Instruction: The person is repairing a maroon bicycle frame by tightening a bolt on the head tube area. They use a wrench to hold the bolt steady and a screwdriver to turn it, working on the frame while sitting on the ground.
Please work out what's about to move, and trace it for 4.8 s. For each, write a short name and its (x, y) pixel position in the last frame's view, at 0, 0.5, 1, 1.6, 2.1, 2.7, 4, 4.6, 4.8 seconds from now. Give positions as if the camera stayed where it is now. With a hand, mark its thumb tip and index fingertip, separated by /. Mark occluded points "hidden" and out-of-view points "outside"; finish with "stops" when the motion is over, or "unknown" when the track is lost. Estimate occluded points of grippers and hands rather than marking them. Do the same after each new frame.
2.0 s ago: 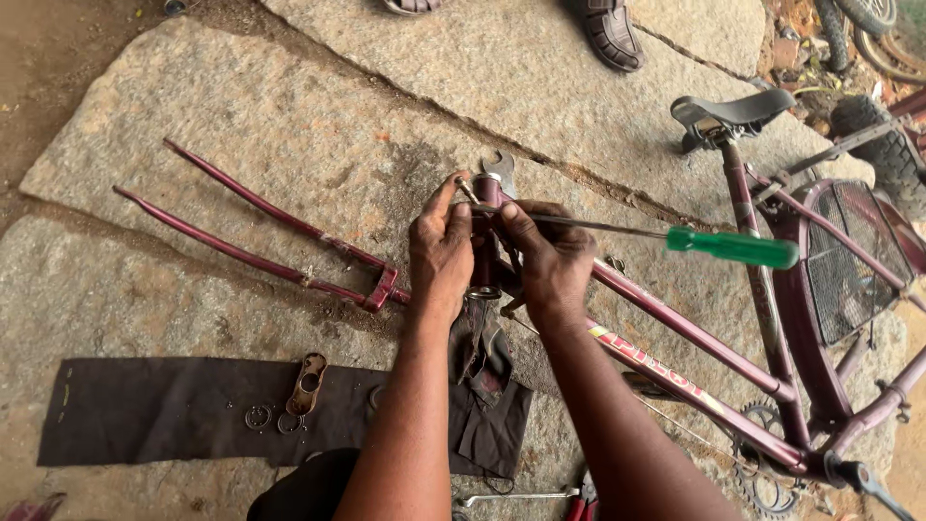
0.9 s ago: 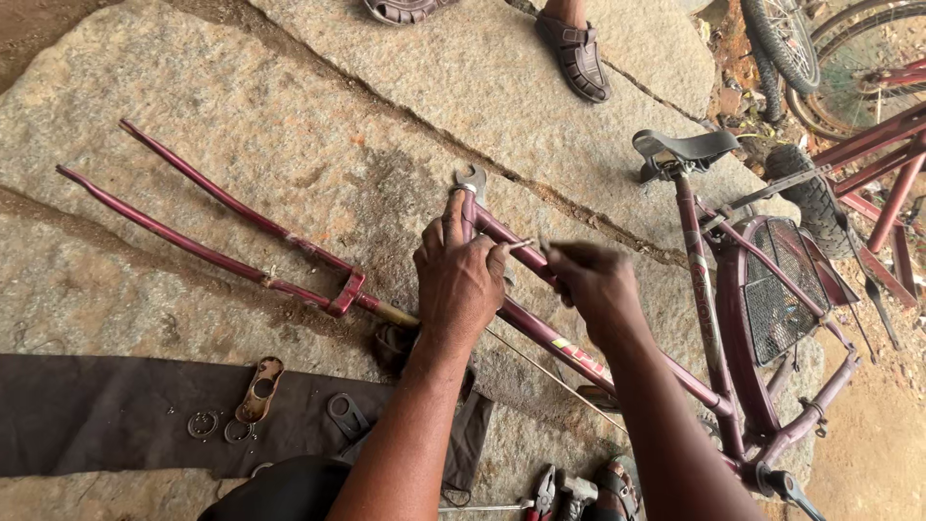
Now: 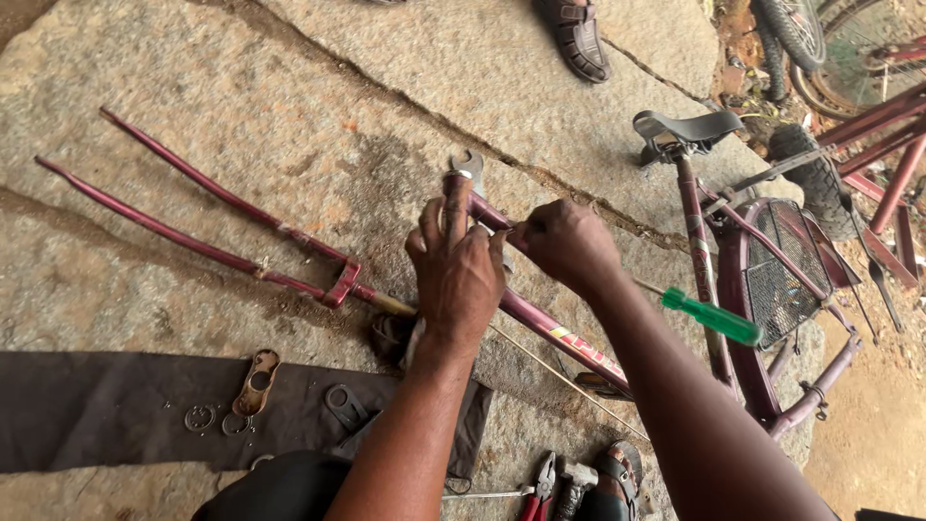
green-handled screwdriver: (668, 297) (635, 306) (642, 305) (655, 249) (677, 159) (681, 161) (670, 181) (681, 222) (682, 244)
thin metal bolt: (505, 232) (493, 211) (496, 214) (495, 183) (480, 203) (481, 199) (479, 201) (483, 201) (475, 198)
left hand: (501, 238)/(475, 246) (491, 228)/(470, 228) (492, 230)/(472, 235) (477, 225)/(458, 209) (482, 227)/(463, 228) (484, 238)/(471, 228) (485, 240)/(472, 227) stops
right hand: (523, 222)/(536, 246) (510, 217)/(514, 227) (502, 215)/(514, 229) (502, 185)/(506, 184) (489, 186)/(496, 197) (500, 183)/(498, 189) (493, 186)/(495, 186) (494, 189)/(494, 186) (494, 182)/(497, 178)

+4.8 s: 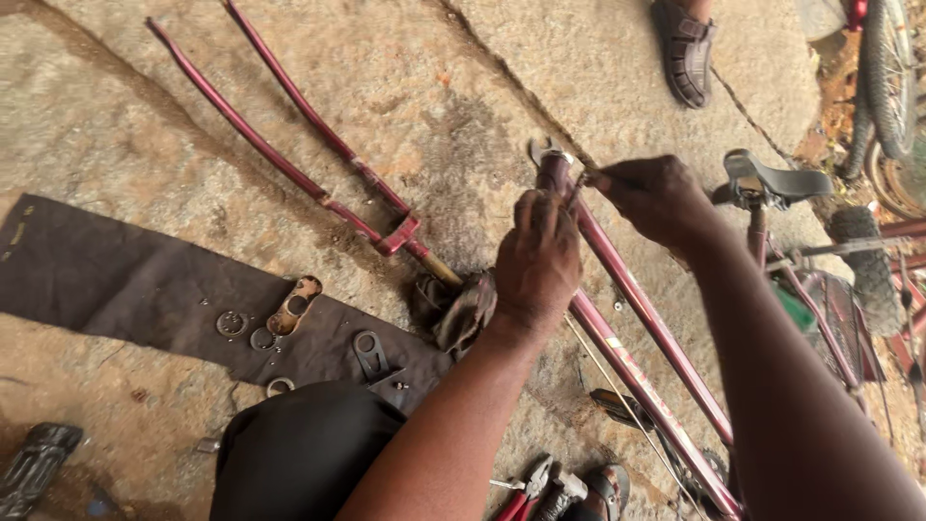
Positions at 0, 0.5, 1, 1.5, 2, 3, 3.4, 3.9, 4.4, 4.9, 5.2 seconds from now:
green-handled screwdriver: (781, 297) (775, 296) (768, 294) (761, 293) (785, 253) (777, 287) (773, 279) (770, 280) (722, 365) (730, 352) (726, 360)
thin metal bolt: (574, 191) (578, 190) (577, 194) (579, 193) (574, 212) (574, 232) stops
left hand: (573, 228)/(560, 211) (575, 229)/(563, 207) (576, 221)/(560, 214) (575, 225)/(558, 211) (573, 221)/(567, 209) (566, 246)/(559, 215) (561, 246)/(553, 225) (559, 244)/(555, 222) (561, 244)/(556, 221) (556, 240)/(558, 210) (563, 244)/(560, 212)
right hand: (602, 181)/(600, 178) (601, 188)/(593, 191) (596, 195)/(590, 212) (590, 196)/(582, 196) (595, 206)/(594, 215) (606, 233)/(597, 242) (601, 236)/(604, 255) (598, 235)/(597, 243) (609, 242)/(597, 252) (608, 246)/(596, 244) (611, 255)/(592, 244)

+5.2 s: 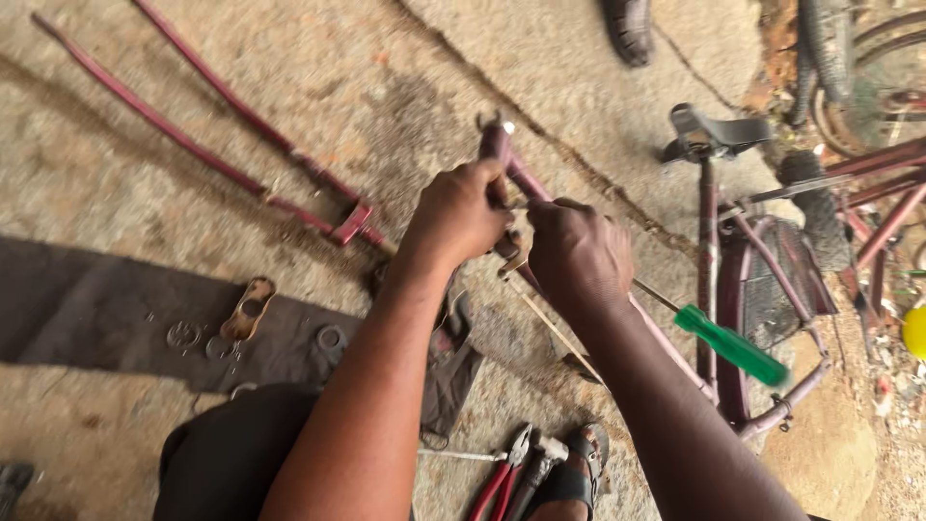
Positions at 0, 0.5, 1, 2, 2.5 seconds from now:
green-handled screwdriver: (680, 316) (642, 353) (683, 315) (672, 334) (635, 351)
right hand: (561, 222)/(541, 213) (559, 219)/(543, 203) (557, 216)/(543, 215) (558, 214)/(546, 206) (519, 241)/(539, 200)

